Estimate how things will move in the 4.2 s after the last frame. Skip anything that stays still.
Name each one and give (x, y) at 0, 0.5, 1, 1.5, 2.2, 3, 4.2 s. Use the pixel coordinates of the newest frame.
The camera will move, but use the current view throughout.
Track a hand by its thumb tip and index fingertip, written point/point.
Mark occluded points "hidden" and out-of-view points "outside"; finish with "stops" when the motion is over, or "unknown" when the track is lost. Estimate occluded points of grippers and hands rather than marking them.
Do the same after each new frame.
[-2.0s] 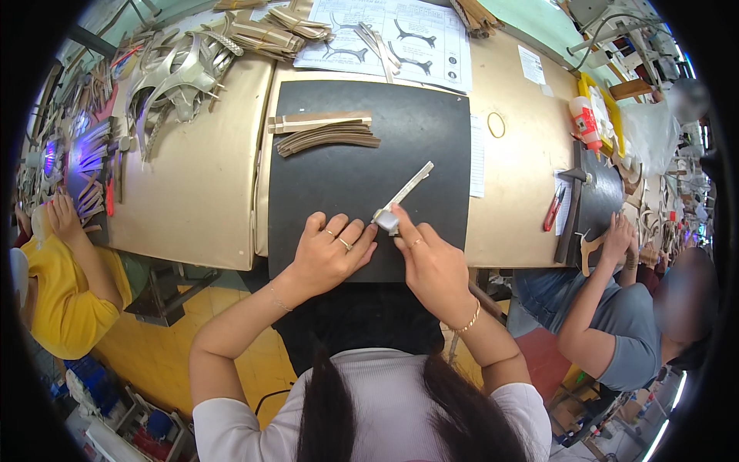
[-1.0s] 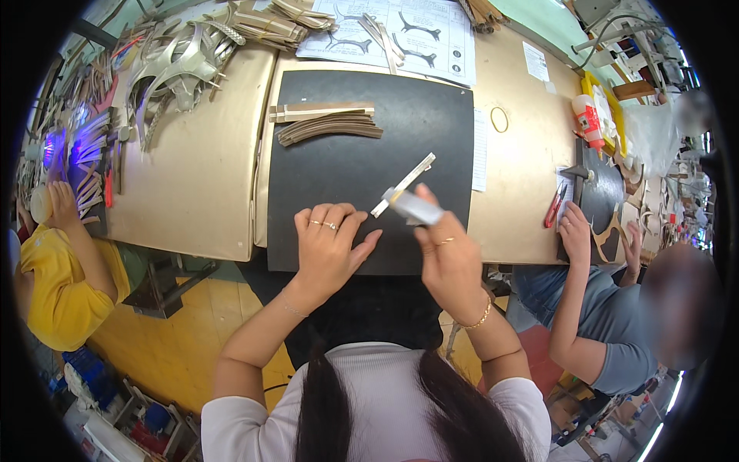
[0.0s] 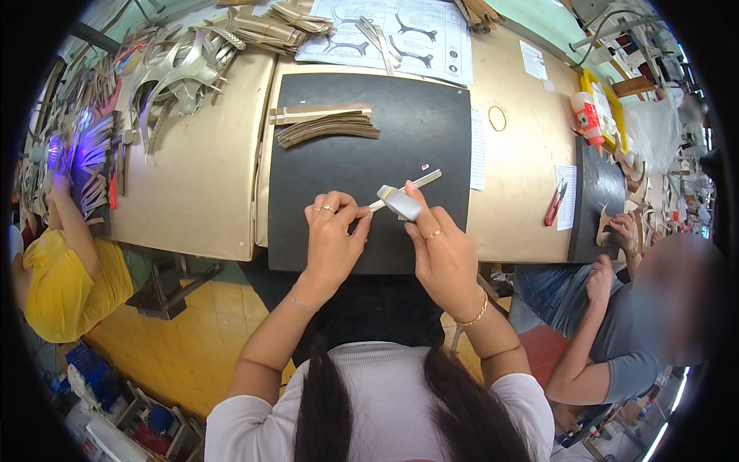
hammer with metal head and wooden handle: (402, 204) (388, 203) (426, 185) (446, 172) (448, 171) (407, 175) (421, 188)
narrow folded pale gold strap: (404, 189) (403, 191) (398, 194) (409, 189) (402, 188) (377, 184) (389, 24)
left hand: (368, 217)/(365, 213) (368, 218)/(365, 214) (372, 234)/(368, 211) (375, 225)/(368, 214) (407, 202)/(409, 194) (377, 169)/(370, 161) (306, 149)/(307, 140)
right hand: (404, 227)/(405, 183) (401, 224)/(398, 182) (436, 203)/(439, 164) (455, 185)/(463, 150) (454, 188)/(461, 154) (414, 188)/(411, 169) (417, 118)/(435, 93)

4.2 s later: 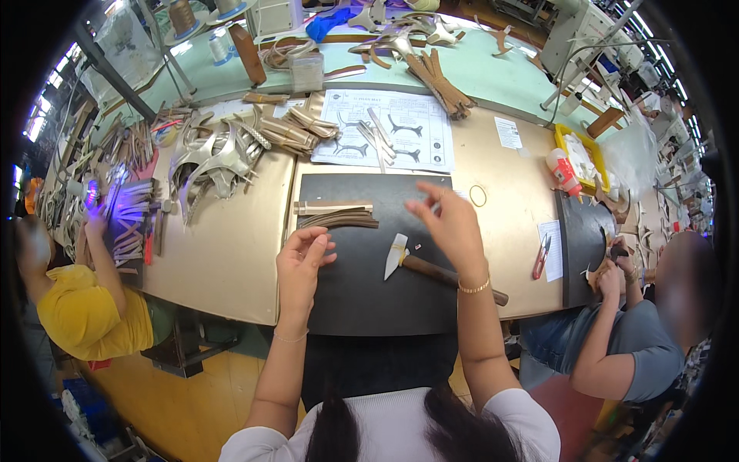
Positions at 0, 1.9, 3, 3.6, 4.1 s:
curved stack of brown strips: (338, 218) (338, 238) (338, 224) stops
left hand: (323, 235)/(323, 228) (347, 245)/(349, 220) (356, 231)/(352, 219) (353, 226)/(348, 221) (353, 222)/(347, 219)
right hand: (407, 207)/(421, 183) (398, 272)/(400, 253) (421, 273)/(425, 256) stops

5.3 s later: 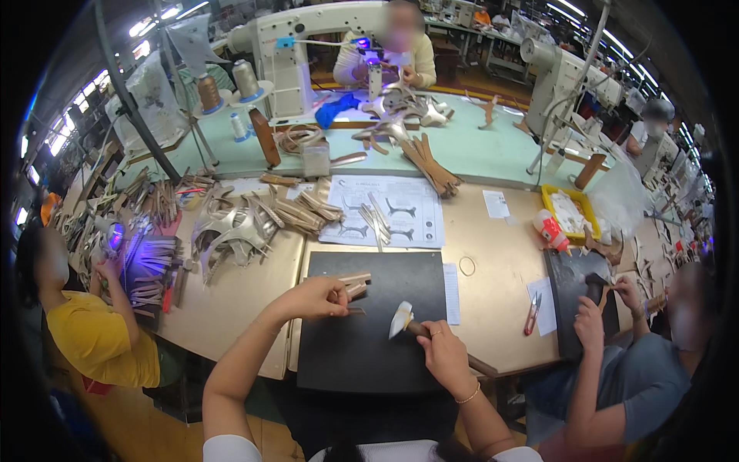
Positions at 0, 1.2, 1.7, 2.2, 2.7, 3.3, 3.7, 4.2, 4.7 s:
hammer with metal head and wooden handle: (411, 325) (412, 336) (407, 335) (405, 334) (405, 334) (407, 340) (406, 339) (407, 338) (414, 334)
narrow tan and pale gold strap: (337, 311) (373, 352) (376, 352) (380, 351) (380, 350) (375, 351) (380, 351) stops
left hand: (346, 315)/(346, 308) (391, 348)/(397, 341) (391, 349)/(394, 342) (394, 352)/(390, 342) (394, 345)/(391, 341) stops
right hand: (417, 337)/(423, 325) (420, 351)/(419, 328) (415, 351)/(413, 327) (414, 350)/(412, 327) (413, 352)/(411, 327) (414, 356)/(413, 331) (415, 356)/(413, 331) (415, 355)/(415, 330) (422, 353)/(422, 326)

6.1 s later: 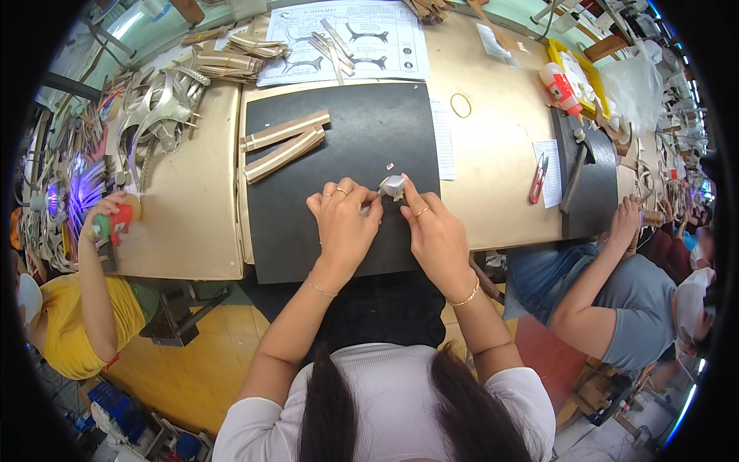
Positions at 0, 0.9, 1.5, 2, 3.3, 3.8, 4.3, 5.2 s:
hammer with metal head and wooden handle: (393, 187) (391, 191) (392, 191) (392, 191) (390, 188) (390, 193) (393, 188) (372, 199)
narrow tan and pale gold strap: (363, 209) (358, 215) (358, 215) (358, 215) (364, 210) (361, 214) (362, 214) (346, 217)
left hand: (378, 200)/(372, 200) (370, 206)/(366, 204) (370, 205)/(367, 201) (369, 205)/(368, 202) (376, 201)/(371, 201) (371, 207)/(366, 205) (370, 207)/(366, 206) (358, 211)/(353, 204)
right hand: (404, 212)/(402, 175) (401, 214)/(400, 181) (402, 214)/(400, 181) (402, 214)/(401, 181) (400, 212)/(399, 176) (404, 216)/(399, 181) (398, 217)/(394, 178) (379, 220)/(383, 186)

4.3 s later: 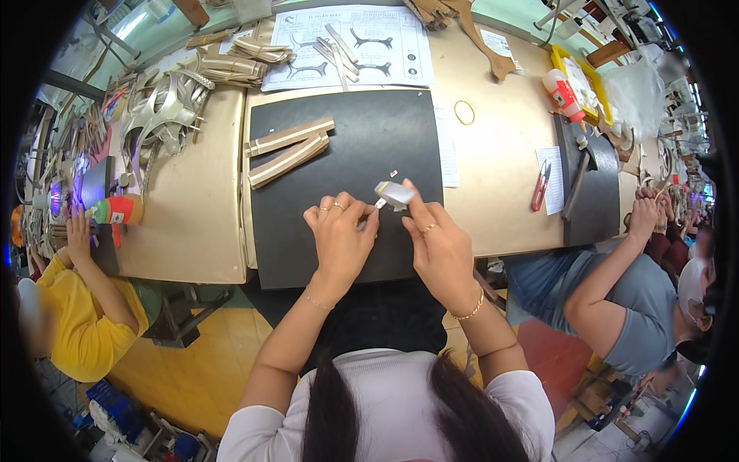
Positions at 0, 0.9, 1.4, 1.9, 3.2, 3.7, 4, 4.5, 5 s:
hammer with metal head and wooden handle: (396, 195) (375, 206) (371, 204) (368, 203) (366, 204) (370, 205) (381, 202) stops
narrow tan and pale gold strap: (365, 221) (349, 223) (346, 223) (341, 220) (338, 219) (344, 222) (355, 221) (362, 225) (360, 227)
left hand: (374, 214)/(369, 212) (361, 217)/(356, 210) (360, 215)/(354, 208) (355, 214)/(348, 209) (353, 215)/(346, 208) (358, 216)/(350, 211) (364, 218)/(361, 211) (369, 218)/(366, 213) (370, 220)/(365, 221)
right hand: (401, 224)/(398, 186) (382, 226)/(386, 193) (381, 223)/(385, 193) (379, 223)/(382, 194) (377, 223)/(381, 193) (379, 225)/(383, 194) (391, 223)/(394, 190) (400, 225)/(395, 191) (402, 229)/(394, 192)

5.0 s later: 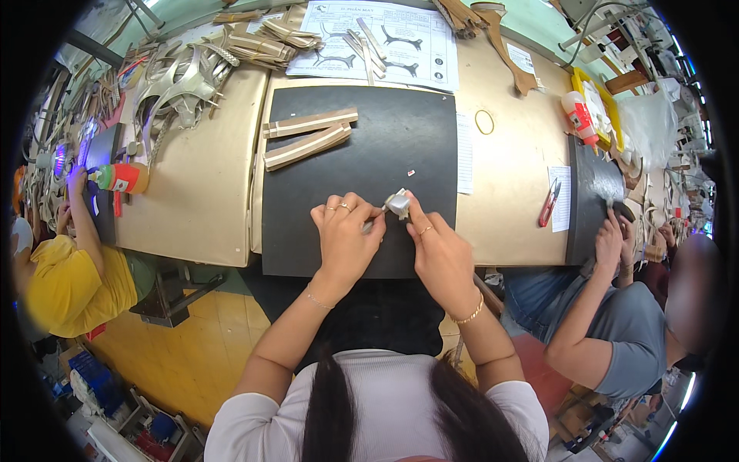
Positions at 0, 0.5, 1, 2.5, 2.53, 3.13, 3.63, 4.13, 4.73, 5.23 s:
hammer with metal head and wooden handle: (398, 204) (411, 200) (404, 195) (395, 204) (397, 205) (389, 206) (385, 207) (378, 207) stops
narrow tan and pale gold strap: (369, 223) (374, 216) (376, 213) (382, 210) (382, 210) (384, 203) (383, 203) (379, 200) stops
left hand: (380, 217)/(376, 217) (383, 212)/(379, 211) (379, 215)/(375, 212) (375, 218)/(371, 214) (375, 220)/(371, 216) (373, 217)/(370, 215) (370, 218)/(366, 218) (367, 219)/(361, 219) stops
right hand: (413, 229)/(410, 191) (411, 224)/(413, 186) (411, 223)/(411, 186) (407, 224)/(403, 188) (407, 226)/(404, 189) (402, 229)/(397, 193) (401, 228)/(395, 189) (388, 230)/(385, 194) stops

